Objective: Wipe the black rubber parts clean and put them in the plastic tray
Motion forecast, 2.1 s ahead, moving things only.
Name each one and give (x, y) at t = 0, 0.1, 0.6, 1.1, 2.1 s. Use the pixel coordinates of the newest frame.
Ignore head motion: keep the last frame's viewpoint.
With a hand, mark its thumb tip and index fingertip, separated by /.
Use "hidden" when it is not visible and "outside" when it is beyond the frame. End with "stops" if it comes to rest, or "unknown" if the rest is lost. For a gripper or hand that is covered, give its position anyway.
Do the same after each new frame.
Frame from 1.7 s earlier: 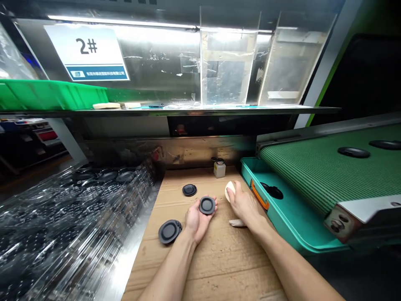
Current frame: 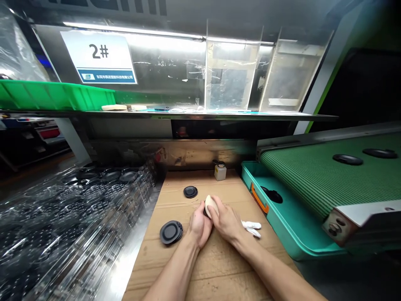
black round rubber part: (206, 212) (211, 206) (208, 207) (212, 207) (213, 213)
cream half-round sponge: (210, 205) (215, 193) (213, 195) (230, 199) (215, 203)
right hand: (213, 204)/(214, 193) (213, 203)/(216, 191) (214, 200)/(219, 188) (231, 197)/(233, 197) (220, 201)/(219, 192)

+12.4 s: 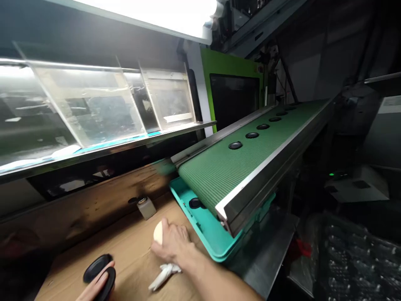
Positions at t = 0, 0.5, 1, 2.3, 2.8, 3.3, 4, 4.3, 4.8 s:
cream half-round sponge: (159, 232) (97, 298) (97, 293) outside (109, 279) outside outside outside (121, 276)
right hand: (154, 245)/(163, 224) outside/(89, 300) outside outside (109, 300)/(104, 284) outside outside (109, 295)/(115, 288) (119, 276)/(127, 269)

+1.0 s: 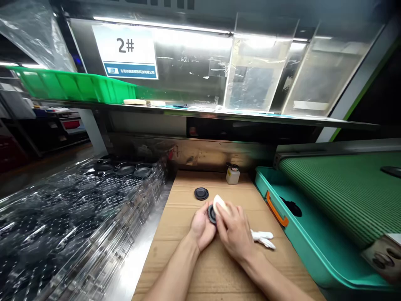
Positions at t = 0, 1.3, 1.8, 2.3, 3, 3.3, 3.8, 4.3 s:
black round rubber part: (213, 214) (214, 214) (213, 218) (211, 215) (216, 217) (217, 223) (219, 218) (211, 217)
cream half-round sponge: (219, 205) (212, 221) (223, 202) (224, 219) (220, 226) (221, 218) (227, 206) (236, 207)
left hand: (210, 202)/(217, 200) (209, 200)/(218, 206) (212, 204)/(219, 205) (211, 204)/(217, 203) (214, 204)/(223, 206) (218, 206)/(227, 207) (215, 205)/(224, 206) (204, 203)/(215, 210)
right hand: (220, 221)/(214, 206) (216, 227)/(210, 212) (224, 215)/(221, 203) (223, 223)/(221, 212) (225, 218)/(225, 220) (228, 213)/(226, 211) (230, 206)/(230, 205) (239, 204)/(239, 202)

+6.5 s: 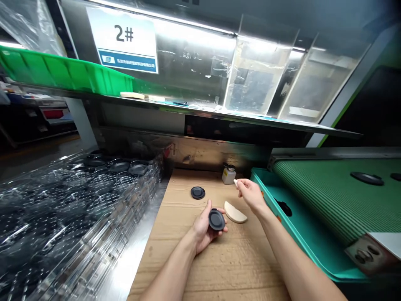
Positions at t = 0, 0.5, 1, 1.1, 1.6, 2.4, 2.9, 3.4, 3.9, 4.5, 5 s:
white cloth: (237, 183) (233, 167) (232, 167) (232, 168) (225, 200) (224, 213) (223, 215) hidden hidden hidden (225, 213)
left hand: (210, 201)/(223, 212) (209, 201)/(223, 214) (207, 201)/(223, 215) (206, 201)/(223, 214) (207, 203)/(221, 214) (218, 206)/(227, 219) (217, 207)/(223, 216) stops
right hand: (239, 182)/(236, 185) (234, 168)/(232, 169) (232, 169)/(230, 169) (233, 168)/(231, 167) (230, 200)/(227, 198) (224, 216)/(221, 217) (223, 216)/(220, 217) (224, 217)/(221, 219) (224, 217)/(221, 219) (224, 218)/(220, 219) (226, 215)/(222, 214)

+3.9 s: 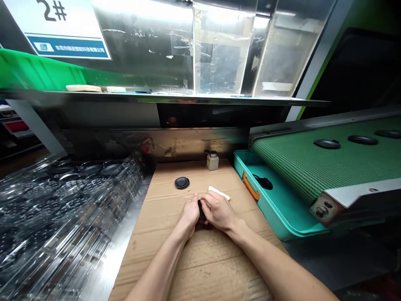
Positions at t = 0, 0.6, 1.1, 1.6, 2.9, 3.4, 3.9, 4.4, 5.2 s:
black round rubber part: (202, 211) (202, 210) (198, 207) (189, 201) (196, 194) (194, 198) (197, 200) stops
cream half-round sponge: (219, 193) (219, 193) (219, 193) (219, 193) (193, 199) (205, 203) (205, 204) (203, 202) (214, 193)
white cloth: hidden hidden (201, 198) (219, 192) (243, 204) stops
left hand: (199, 194)/(205, 202) (198, 195)/(204, 203) (197, 195)/(204, 201) (189, 196)/(199, 198) (190, 190)/(199, 187) (190, 191)/(197, 188) (195, 193)/(201, 192) (195, 192)/(203, 192) (198, 193)/(200, 188)
right hand: (203, 202)/(201, 204) (203, 202)/(200, 204) (206, 199)/(203, 199) (216, 190)/(213, 190) (197, 202)/(192, 192) (204, 198)/(202, 196) (205, 201)/(203, 199) (203, 200)/(200, 198) (214, 190)/(215, 187)

